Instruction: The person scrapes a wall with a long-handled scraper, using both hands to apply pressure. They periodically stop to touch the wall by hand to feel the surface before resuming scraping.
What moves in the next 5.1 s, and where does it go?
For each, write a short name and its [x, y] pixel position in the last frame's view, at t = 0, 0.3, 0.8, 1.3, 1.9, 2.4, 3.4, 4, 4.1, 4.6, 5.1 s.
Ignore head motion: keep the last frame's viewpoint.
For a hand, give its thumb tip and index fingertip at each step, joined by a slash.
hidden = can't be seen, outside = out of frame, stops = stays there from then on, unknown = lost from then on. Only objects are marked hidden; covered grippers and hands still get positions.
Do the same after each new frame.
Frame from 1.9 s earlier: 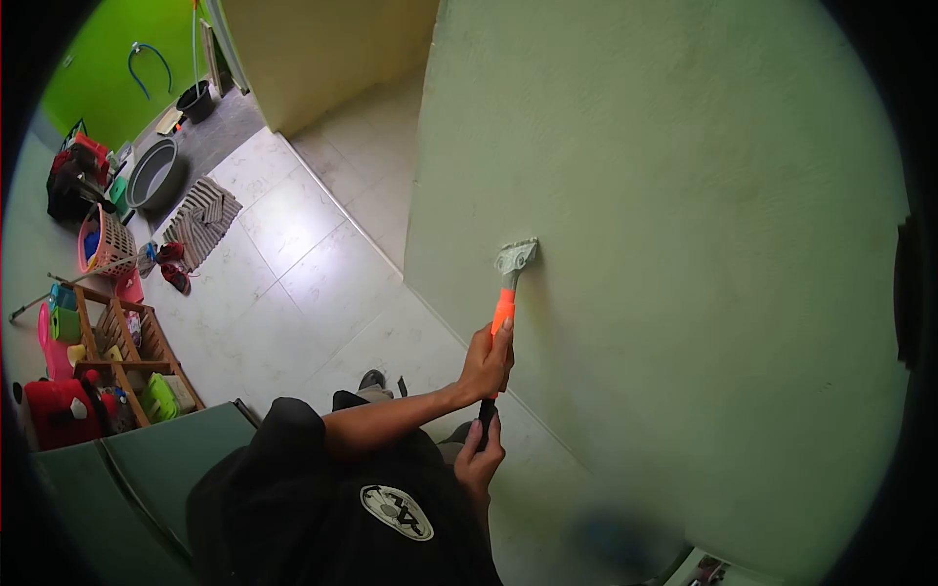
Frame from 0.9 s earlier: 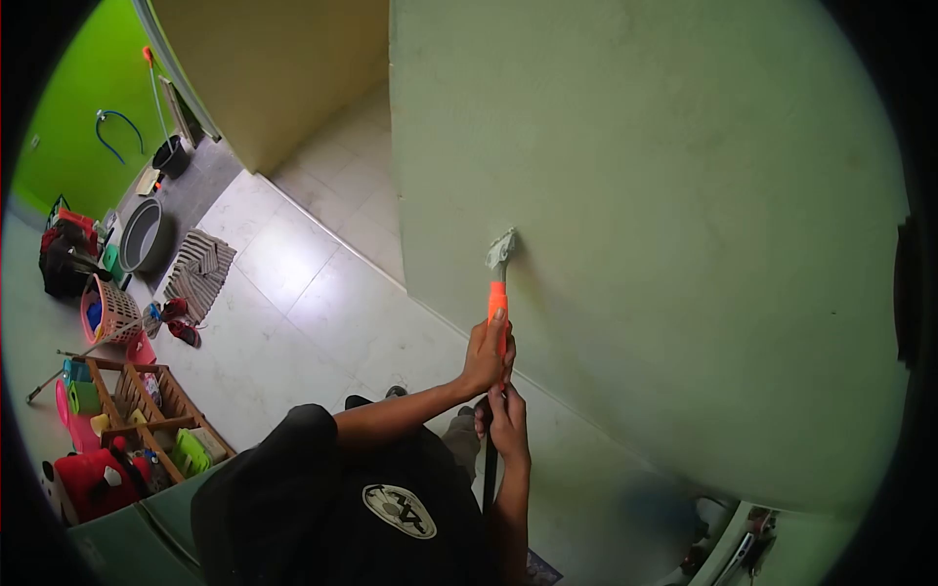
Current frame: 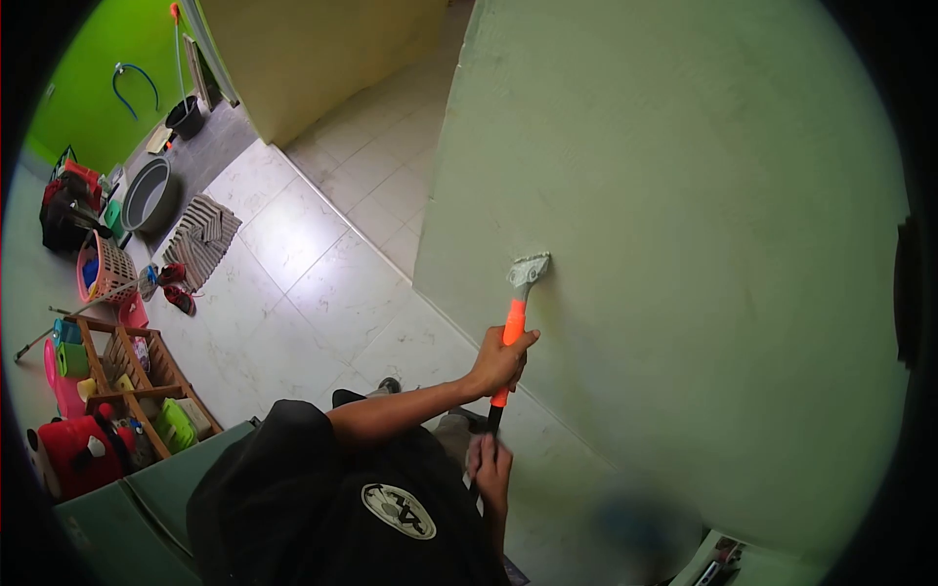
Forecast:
long-handled scraper with orange and black handle: [498, 404] [503, 415] [511, 405] [509, 401] [510, 400] [493, 377] [485, 382] [485, 386] [475, 368] [465, 352] [480, 379]
left hand: [535, 331]/[517, 355] [538, 346]/[521, 367] [539, 325]/[526, 352] [534, 307]/[523, 336] [518, 326]/[526, 331] [493, 301]/[504, 314] [504, 322]/[509, 330] [500, 327]/[504, 337] [486, 306]/[490, 315] [472, 283]/[480, 296] [494, 315]/[498, 329]
right hand: [484, 437]/[473, 452] [485, 463]/[476, 477] [500, 451]/[494, 466] [500, 468]/[493, 460] [494, 500]/[488, 497] [483, 481]/[485, 479] [462, 461]/[457, 472] [463, 457]/[458, 466] [457, 444]/[454, 455] [454, 439]/[453, 452] [461, 458]/[460, 469]

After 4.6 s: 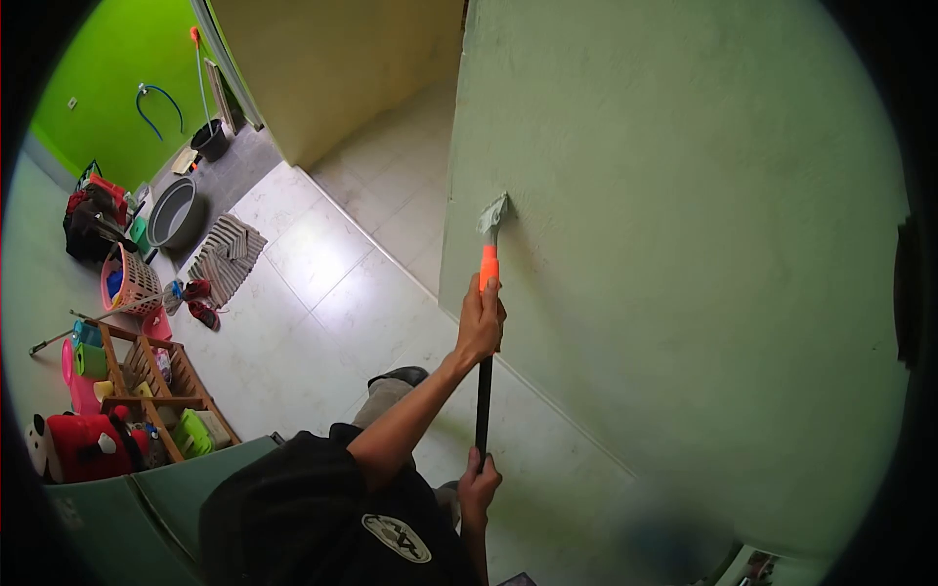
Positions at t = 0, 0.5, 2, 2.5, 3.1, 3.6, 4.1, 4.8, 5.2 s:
long-handled scraper with orange and black handle: [487, 355] [503, 384] [505, 369] [518, 379] [513, 365] [533, 401] [529, 379] [562, 417] [493, 341]
left hand: [492, 278]/[501, 294] [516, 311]/[521, 327] [507, 292]/[514, 306] [529, 293]/[536, 308] [524, 264]/[530, 285] [552, 318]/[552, 331] [539, 284]/[546, 300] [579, 338]/[584, 352] [492, 243]/[509, 264]
right hand: [476, 451]/[475, 465] [483, 472]/[482, 484] [494, 460]/[494, 474] [498, 475]/[495, 490] [500, 470]/[499, 484] [502, 488]/[501, 498] [511, 479]/[511, 495] [535, 505]/[535, 519] [481, 460]/[487, 478]

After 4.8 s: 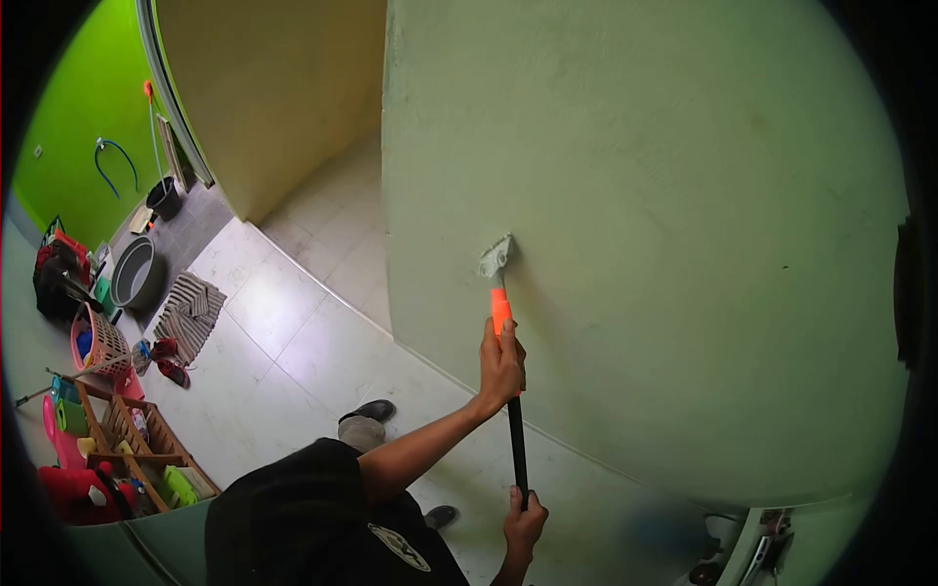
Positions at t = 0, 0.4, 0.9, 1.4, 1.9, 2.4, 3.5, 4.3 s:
long-handled scraper with orange and black handle: [513, 397] [438, 337] [440, 320] [458, 327] [475, 369] [462, 331] [496, 408] [522, 514]
left hand: [507, 318]/[516, 332] [424, 254]/[441, 270] [428, 244]/[439, 259] [448, 222]/[460, 236] [489, 268]/[485, 287] [457, 224]/[468, 243] [520, 330]/[513, 337] [521, 385]/[499, 388]
right hand: [512, 489]/[516, 505] [449, 448]/[459, 467] [458, 451]/[461, 470] [466, 460]/[468, 478] [460, 489]/[458, 505] [466, 463]/[467, 481] [471, 503]/[465, 517] [503, 541]/[495, 545]

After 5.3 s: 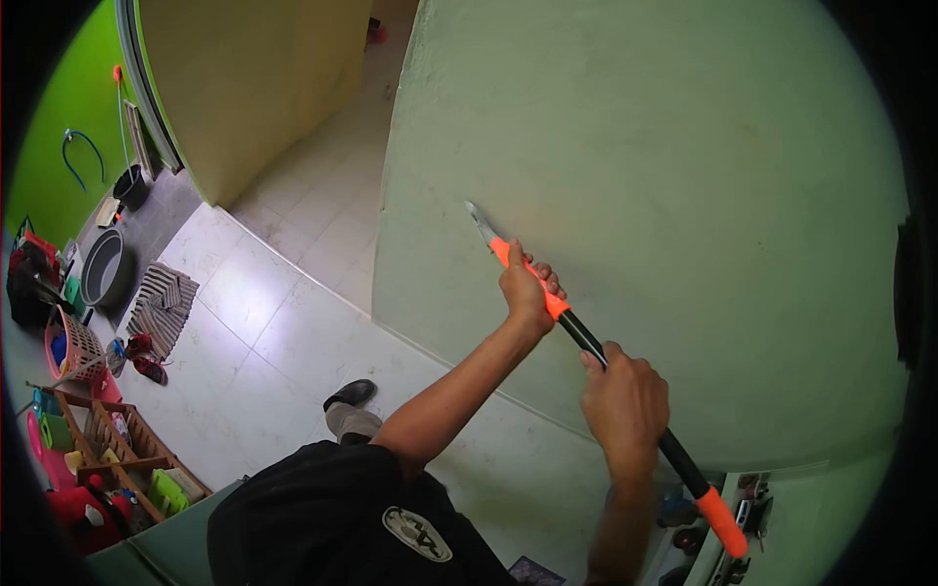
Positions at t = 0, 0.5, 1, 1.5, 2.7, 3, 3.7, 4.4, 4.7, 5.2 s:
long-handled scraper with orange and black handle: [564, 315] [509, 389] [501, 381] [499, 363] [513, 357] [532, 336] [500, 339] [471, 428] [493, 438] [483, 423]
left hand: [510, 238]/[529, 259] [520, 287]/[525, 309] [515, 281]/[520, 294] [507, 255]/[513, 274] [536, 246]/[535, 262] [561, 214]/[559, 227] [512, 216]/[510, 226] [481, 363]/[476, 369] [481, 249]/[473, 243] outside
right hand: [589, 356]/[608, 370] [501, 448]/[506, 426] [496, 444]/[498, 418] [496, 431]/[506, 403] [503, 419]/[508, 392] [523, 404]/[527, 378] [498, 409]/[498, 382] [464, 476]/[467, 478] [481, 499]/[486, 503] [469, 495]/[469, 501]

